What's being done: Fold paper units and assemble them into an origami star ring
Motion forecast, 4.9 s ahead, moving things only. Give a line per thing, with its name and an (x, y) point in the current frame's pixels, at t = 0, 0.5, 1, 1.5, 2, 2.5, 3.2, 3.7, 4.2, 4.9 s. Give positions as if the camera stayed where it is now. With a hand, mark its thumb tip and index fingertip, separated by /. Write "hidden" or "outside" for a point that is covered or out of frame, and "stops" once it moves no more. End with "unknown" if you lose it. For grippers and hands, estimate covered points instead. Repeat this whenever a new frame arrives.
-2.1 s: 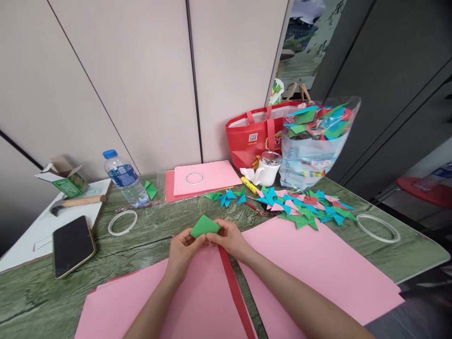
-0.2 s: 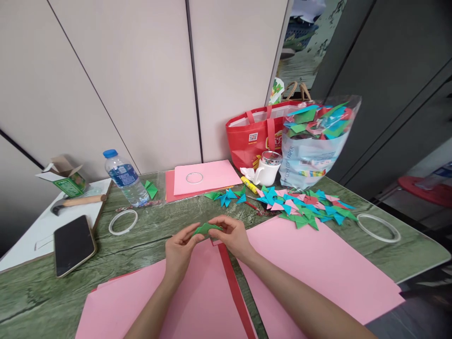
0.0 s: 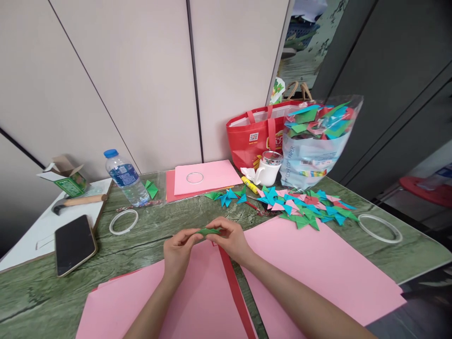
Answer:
green folded paper unit: (208, 232) (204, 232) (208, 232) (205, 229) (207, 233) (205, 235) (205, 235) (205, 234) (203, 229) (198, 225)
left hand: (200, 235)/(200, 232) (198, 234)/(202, 233) (208, 239)/(204, 229) (207, 238)/(206, 237) (205, 235)/(202, 229) (207, 235)/(204, 236) (216, 245)/(207, 248) (212, 238)/(207, 242) (205, 232)/(202, 231) (201, 228)/(198, 230)
right hand: (207, 236)/(207, 230) (207, 239)/(206, 229) (210, 232)/(211, 222) (206, 238)/(203, 229) (206, 239)/(202, 229) (208, 236)/(208, 233) (208, 239)/(208, 243) (210, 230)/(206, 229) (211, 232)/(206, 233) (213, 236)/(206, 237)

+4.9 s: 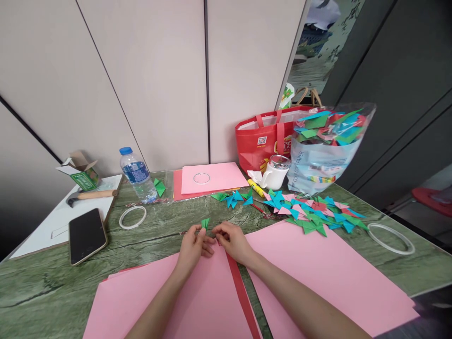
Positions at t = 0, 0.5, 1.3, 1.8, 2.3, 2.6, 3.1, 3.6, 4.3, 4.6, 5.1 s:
green folded paper unit: (206, 223) (206, 224) (203, 225) (196, 221) (193, 218) (200, 223) (205, 227) (225, 203) (212, 216) (207, 220) (202, 226)
blue folded paper unit: hidden hidden hidden hidden hidden hidden (213, 215) (213, 215) (214, 232) stops
green folded paper unit: (220, 196) (220, 196) (220, 196) (220, 196) (206, 209) stops
green folded paper unit: (247, 194) (247, 194) (238, 193) (233, 193) (208, 201) stops
blue folded paper unit: (237, 196) (237, 196) (213, 204) (208, 205) (202, 203) stops
blue folded paper unit: (232, 202) (232, 202) (232, 202) (232, 202) (207, 217) stops
blue folded paper unit: (249, 202) (249, 202) (249, 202) (249, 202) (217, 217) (216, 218) (214, 220) (212, 222) (219, 238) stops
left hand: (209, 226)/(205, 228) (209, 226)/(206, 232) (208, 227)/(203, 233) (201, 223)/(201, 228) (195, 220)/(200, 228) (204, 224)/(205, 237) (207, 230)/(204, 237) (206, 227)/(207, 224) (211, 234)/(209, 225) (206, 227)/(204, 218) (207, 230)/(200, 226)
right hand: (219, 235)/(212, 236) (224, 226)/(218, 222) (229, 193)/(227, 191) (237, 193)/(234, 189) (217, 198)/(211, 196) (204, 232)/(198, 222) (210, 231)/(204, 226) (226, 208)/(224, 210) (213, 221)/(214, 225) (212, 223)/(209, 223) (214, 219)/(210, 219)

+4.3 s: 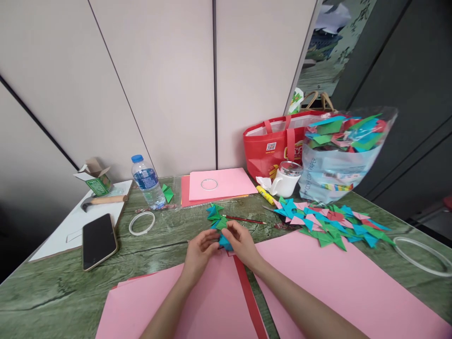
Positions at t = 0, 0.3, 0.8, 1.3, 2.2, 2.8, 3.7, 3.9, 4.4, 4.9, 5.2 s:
green folded paper unit: (221, 224) (217, 228) (211, 234) (205, 230) (211, 232) (212, 235) stops
blue folded paper unit: (225, 242) (225, 244) (225, 242) (230, 234) (227, 232) (227, 229) (227, 236) stops
blue folded paper unit: (229, 248) (226, 250) (230, 251) (222, 241) stops
left hand: (221, 243)/(218, 233) (215, 236)/(213, 226) (217, 239)/(209, 234) (210, 232)/(208, 231) (210, 233)/(215, 229) (211, 234)/(215, 232) (213, 236)/(217, 233) stops
right hand: (223, 230)/(223, 233) (222, 232)/(218, 231) (224, 228)/(219, 227) (230, 239)/(233, 236) (225, 234)/(222, 231) (225, 234)/(224, 225) (225, 237)/(225, 237) stops

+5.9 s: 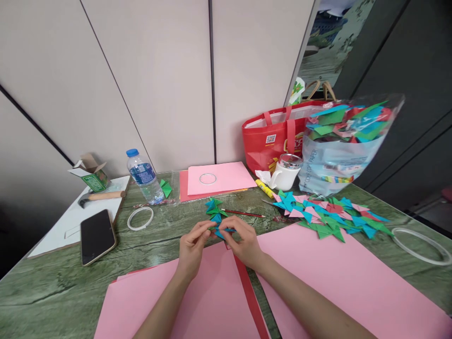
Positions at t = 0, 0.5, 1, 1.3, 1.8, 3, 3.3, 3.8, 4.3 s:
green folded paper unit: (213, 228) (212, 228) (211, 225) (210, 226) (212, 231) (211, 234) (201, 229) (198, 232) (200, 233)
blue folded paper unit: (224, 230) (224, 228) (223, 226) (220, 227) (220, 231) (216, 232) (209, 224) (205, 222) (206, 220)
green folded paper unit: (216, 212) (216, 212) (216, 212) (216, 212) (216, 212) (216, 212) (216, 212) (218, 211) (225, 216)
left hand: (211, 231)/(217, 226) (212, 232)/(218, 226) (212, 230)/(213, 218) (215, 232)/(216, 225) (218, 237)/(216, 248) (220, 236)/(221, 230) (211, 229)/(212, 230) (204, 225)/(205, 225) (204, 224)/(204, 221)
right hand: (224, 231)/(220, 232) (223, 231)/(219, 231) (219, 231)/(221, 221) (221, 226)/(223, 224) (219, 231)/(220, 229) (218, 234)/(219, 227) (229, 220)/(223, 220) (232, 220)/(221, 220) (235, 217)/(229, 215)

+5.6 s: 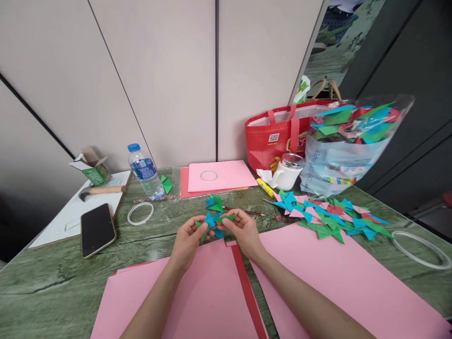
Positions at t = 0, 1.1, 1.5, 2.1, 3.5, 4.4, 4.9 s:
green folded paper unit: (228, 218) (232, 233) stops
left hand: (210, 225)/(208, 220) (210, 229)/(207, 229) (211, 230)/(208, 229) stops
right hand: (224, 220)/(227, 218) (223, 230)/(222, 230) (223, 230)/(222, 230) (223, 231)/(222, 230) (223, 231)/(221, 231) stops

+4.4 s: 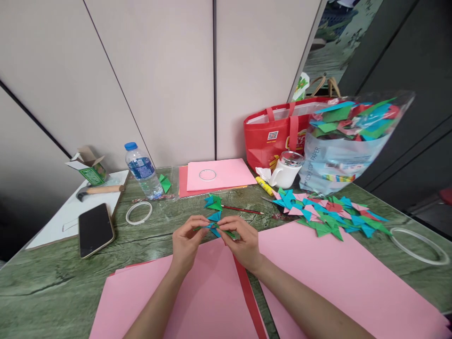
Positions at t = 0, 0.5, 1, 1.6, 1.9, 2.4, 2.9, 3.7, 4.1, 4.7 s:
green folded paper unit: hidden hidden hidden (204, 236) (202, 234) (204, 239) (204, 239) (213, 248) (203, 243) (197, 240)
blue folded paper unit: (211, 226) (211, 226) (212, 226) (212, 222) (208, 220) (210, 223) (211, 224) (212, 229) (198, 227) (190, 225)
green folded paper unit: (230, 234) (229, 235) (224, 228) (225, 221) (221, 220) (221, 223) (221, 223) (219, 221) (206, 219) (200, 218)
left hand: (209, 228)/(209, 226) (209, 228)/(209, 227) (210, 229)/(210, 224) (214, 229)/(212, 220) (210, 226)/(209, 220) (214, 229)/(213, 229) (215, 231)/(215, 232) (220, 236)/(222, 235) (211, 223)/(213, 231) (202, 218)/(204, 219)
right hand: (222, 230)/(219, 231) (222, 231)/(219, 233) (221, 228)/(219, 227) (218, 225)/(218, 218) (221, 222)/(220, 218) (219, 224)/(223, 225) (220, 225)/(224, 226) (221, 223)/(225, 217) (226, 218)/(219, 217) (221, 227)/(217, 227)

